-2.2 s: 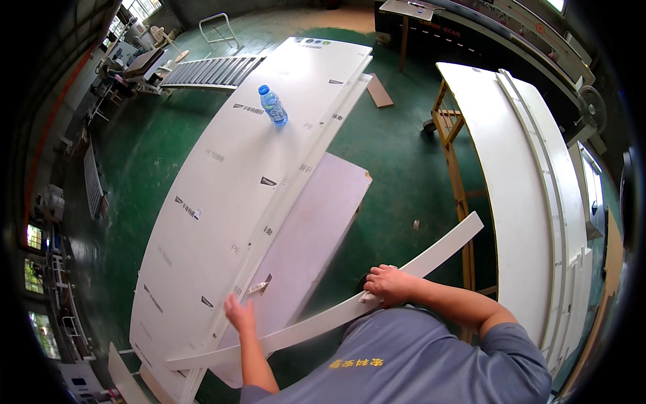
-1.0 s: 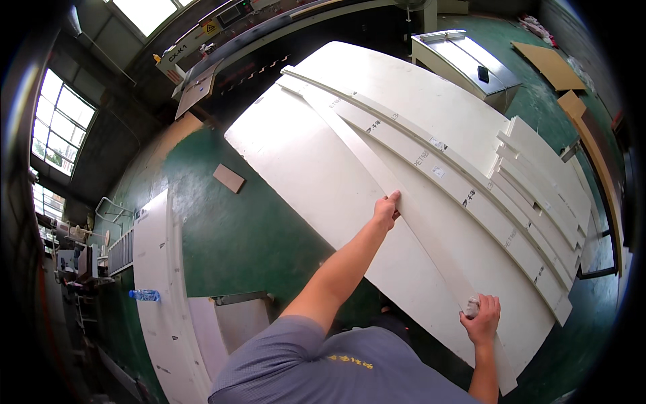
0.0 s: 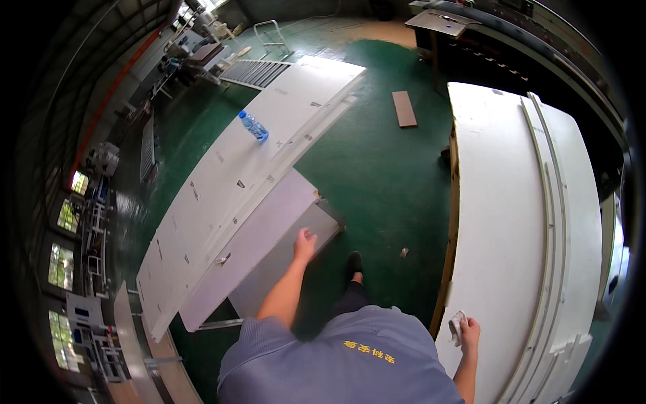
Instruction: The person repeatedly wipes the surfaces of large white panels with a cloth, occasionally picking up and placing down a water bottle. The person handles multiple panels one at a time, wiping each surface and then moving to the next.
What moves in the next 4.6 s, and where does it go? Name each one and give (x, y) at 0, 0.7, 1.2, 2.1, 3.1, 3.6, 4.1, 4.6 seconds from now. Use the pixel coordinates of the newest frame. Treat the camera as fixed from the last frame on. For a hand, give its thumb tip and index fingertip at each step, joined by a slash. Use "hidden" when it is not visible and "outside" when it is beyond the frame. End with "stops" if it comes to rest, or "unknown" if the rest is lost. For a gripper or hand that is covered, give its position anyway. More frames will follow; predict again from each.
blue plastic water bottle: (254, 127) (255, 130) (279, 159) (242, 227) (242, 227) (242, 227) (250, 231) (237, 239)
off-white wiping cloth: (457, 327) (427, 245) (365, 158) (311, 148) (298, 166) (277, 203) (244, 227) (258, 217)
left hand: (313, 236)/(304, 230) (269, 135)/(253, 132) (297, 175)/(282, 169) (269, 235)/(259, 246) (288, 171)/(290, 166) (266, 207)/(272, 200) (268, 229)/(258, 223) (254, 241)/(250, 241)
right hand: (461, 322)/(460, 321) (429, 238)/(427, 235) (365, 152)/(363, 154) (318, 144)/(308, 142) (316, 151)/(298, 152) (284, 207)/(266, 196) (245, 227)/(238, 223) (253, 215)/(255, 223)

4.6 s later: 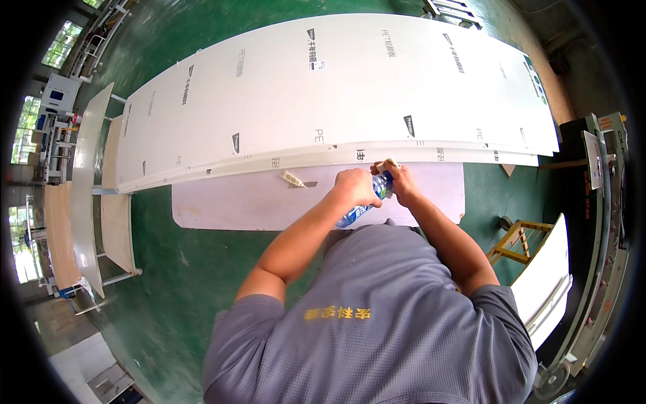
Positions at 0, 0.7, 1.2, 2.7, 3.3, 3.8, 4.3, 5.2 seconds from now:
blue plastic water bottle: (367, 199) (332, 180) (210, 200) (255, 181) (255, 181) (255, 181) (255, 181) hidden
off-white wiping cloth: (389, 168) (335, 170) (416, 126) (485, 139) (540, 146) (555, 154) (555, 176) (549, 223)
left hand: (375, 206)/(363, 192) (347, 187)/(328, 165) (224, 197)/(205, 202) (265, 222)/(243, 225) (379, 162)/(364, 149) (326, 245)/(333, 251) (344, 239)/(352, 243) (461, 236)/(453, 236)
right hand: (386, 160)/(375, 166) (336, 166)/(325, 151) (412, 129)/(408, 118) (464, 143)/(473, 126) (528, 147)/(536, 138) (543, 144)/(542, 144) (547, 144)/(545, 147) (550, 204)/(546, 211)

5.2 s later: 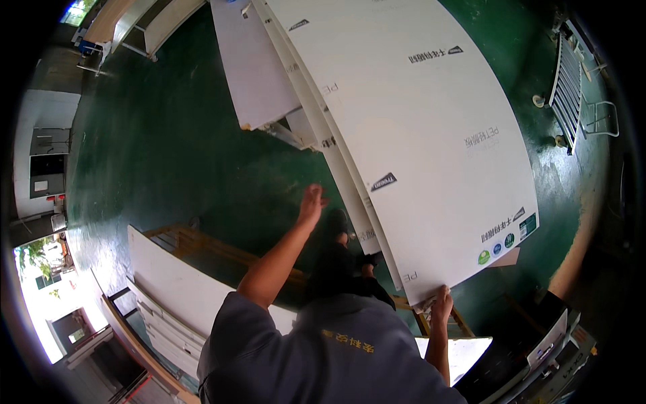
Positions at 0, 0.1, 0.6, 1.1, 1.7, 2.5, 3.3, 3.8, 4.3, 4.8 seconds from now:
off-white wiping cloth: (428, 302) (447, 289) (400, 133) (333, 203) (285, 154) (290, 159) (362, 178) (442, 181) (449, 183) (412, 87)
left hand: (315, 184)/(314, 183) (347, 218)/(352, 216) (353, 228)/(367, 223) (298, 216)/(310, 198) (291, 191)/(300, 168) (294, 191)/(303, 163) (286, 184)/(292, 180) (368, 147)/(344, 132) (357, 156)/(337, 142) (368, 153)/(345, 142)
right hand: (447, 284)/(439, 289) (457, 281)/(454, 283) (386, 155)/(389, 123) (343, 243)/(321, 217) (294, 190)/(273, 165) (301, 184)/(278, 160) (355, 206)/(345, 175) (438, 206)/(432, 175) (455, 195)/(438, 173) (426, 116)/(404, 99)

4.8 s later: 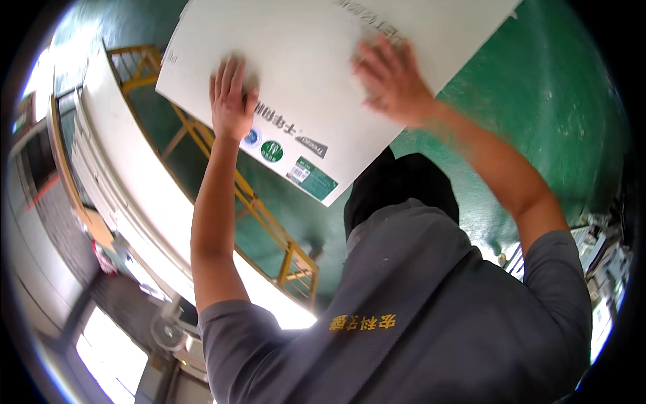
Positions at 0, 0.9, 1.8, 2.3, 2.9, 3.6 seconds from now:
off-white wiping cloth: (382, 63) (460, 14) outside hidden hidden hidden
left hand: (259, 86)/(244, 60) (338, 89)/(300, 81) (391, 24)/(349, 20) outside unknown
right hand: (367, 103)/(355, 64) (452, 34)/(447, 8) outside unknown

